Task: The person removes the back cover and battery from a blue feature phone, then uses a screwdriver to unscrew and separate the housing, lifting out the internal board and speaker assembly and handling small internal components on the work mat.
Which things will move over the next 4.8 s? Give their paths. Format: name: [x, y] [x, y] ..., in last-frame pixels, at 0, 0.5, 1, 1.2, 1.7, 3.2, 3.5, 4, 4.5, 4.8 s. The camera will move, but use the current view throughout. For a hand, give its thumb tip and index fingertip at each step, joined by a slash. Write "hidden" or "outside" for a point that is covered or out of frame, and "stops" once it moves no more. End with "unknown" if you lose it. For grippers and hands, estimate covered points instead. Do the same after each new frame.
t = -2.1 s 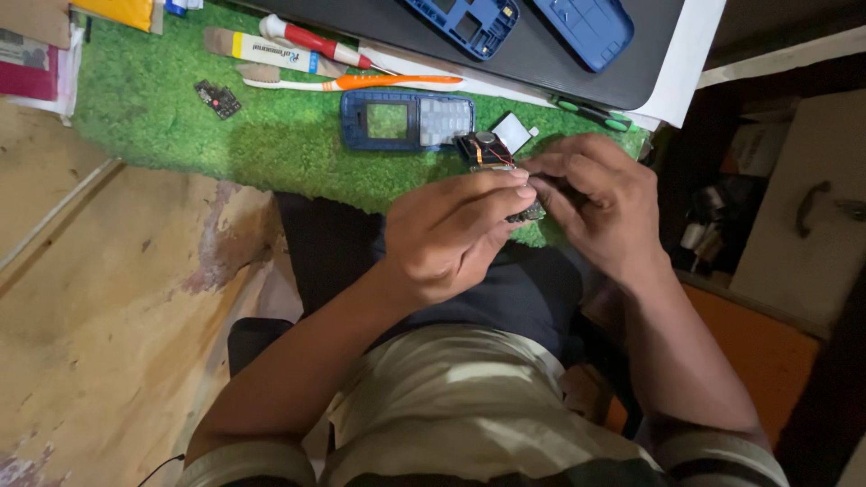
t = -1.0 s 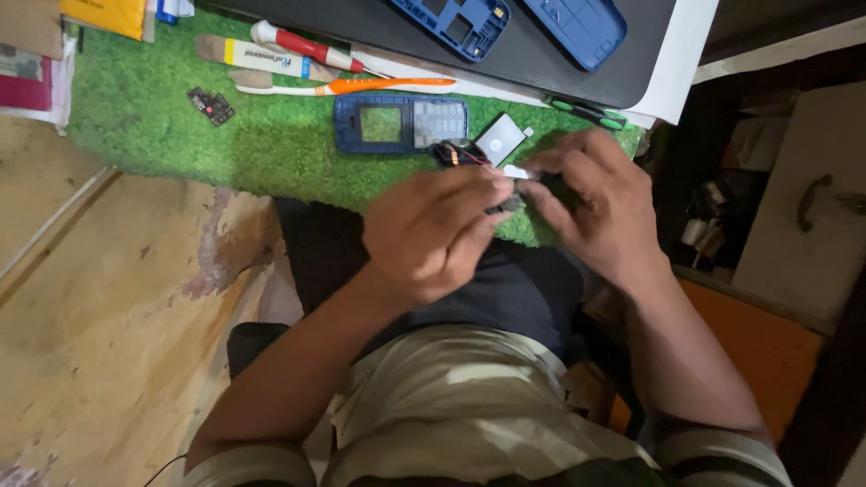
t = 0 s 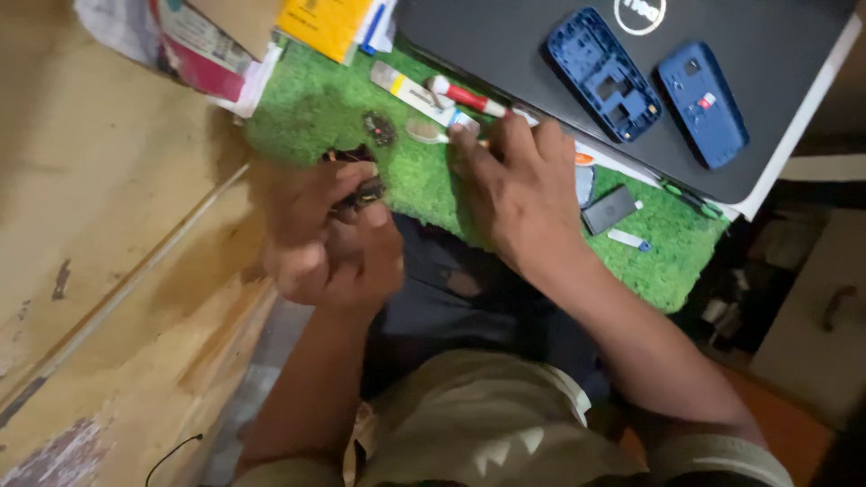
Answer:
phone circuit board with speaker: [355, 181] [362, 174] [363, 171] [367, 169] [420, 212] [576, 271] [583, 277] [602, 294] [612, 285] [621, 280]
small metal blade with blue end: [628, 239] [628, 239] [628, 239] [628, 239] hidden [653, 266] [677, 323] [663, 344] [672, 350] [658, 351]
red and white screwdriver: [480, 103] [463, 103] [463, 123] stops
white, yellow and blue tube: [419, 97] [412, 93] [442, 128] stops
left hand: [371, 202]/[346, 176] [379, 192]/[355, 165] [381, 187]/[357, 160] [384, 187]/[364, 159] [427, 227]/[409, 192] [582, 301]/[591, 283] [583, 311]/[600, 293] [594, 324]/[619, 312] [598, 322]/[635, 315] [605, 322]/[638, 316]
right hand: [460, 156]/[456, 128] [437, 152]/[431, 95] [490, 175]/[462, 133] [535, 172]/[519, 123] [652, 215]/[651, 196] [640, 270]/[652, 264] [660, 317]/[671, 315] [657, 346]/[666, 339] [665, 345]/[673, 335] [654, 359]/[662, 351]

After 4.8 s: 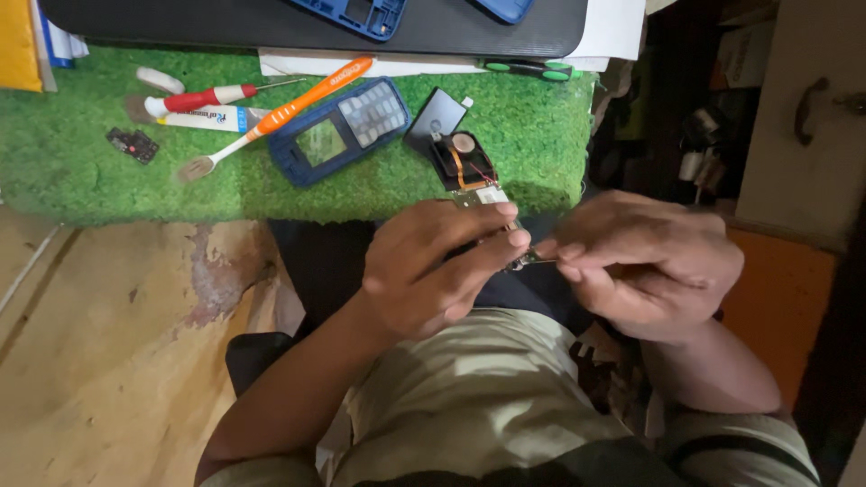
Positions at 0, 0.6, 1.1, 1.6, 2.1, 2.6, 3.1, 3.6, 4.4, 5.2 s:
phone circuit board with speaker: [480, 198] [398, 133] [483, 118] [469, 119] stops
black phone battery: [436, 119] [436, 119] [436, 119] [436, 119] [421, 136] [445, 167] [471, 182] [485, 197] [488, 189] [489, 187]
small metal blade with blue end: [547, 261] [494, 153] [552, 117] [489, 195] [501, 181] [512, 167] [510, 186] [522, 194] [527, 195] [524, 202]
left hand: [507, 243]/[520, 229] [457, 204]/[430, 172] [496, 189]/[525, 128] [466, 164]/[439, 128] [442, 151]/[408, 114] [456, 180]/[459, 149] [496, 198]/[488, 159] [488, 203]/[487, 180] [481, 196]/[490, 179] [493, 196]/[492, 182]
right hand: [574, 263]/[579, 250] [504, 164]/[505, 151] [559, 122]/[567, 113] [500, 194]/[505, 190] [490, 194]/[490, 183] [527, 167]/[532, 162] [521, 189]/[521, 175] [517, 194]/[521, 183] [518, 194]/[526, 189] [517, 198]/[532, 197]

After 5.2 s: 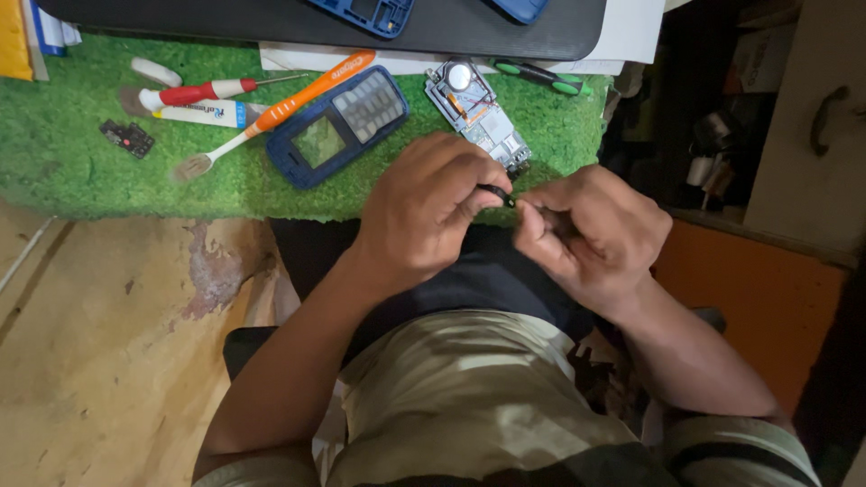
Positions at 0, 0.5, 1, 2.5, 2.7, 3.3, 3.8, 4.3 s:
small metal blade with blue end: [530, 207] [534, 214] [533, 216] [539, 230] [540, 231] [541, 225] [549, 218] [545, 225]
right hand: [522, 201]/[538, 201] [521, 209]/[536, 209] [521, 209]/[535, 207] [516, 222]/[537, 217] [517, 221]/[538, 216] [520, 214]/[545, 217] [525, 211]/[546, 208] [525, 216]/[547, 218]

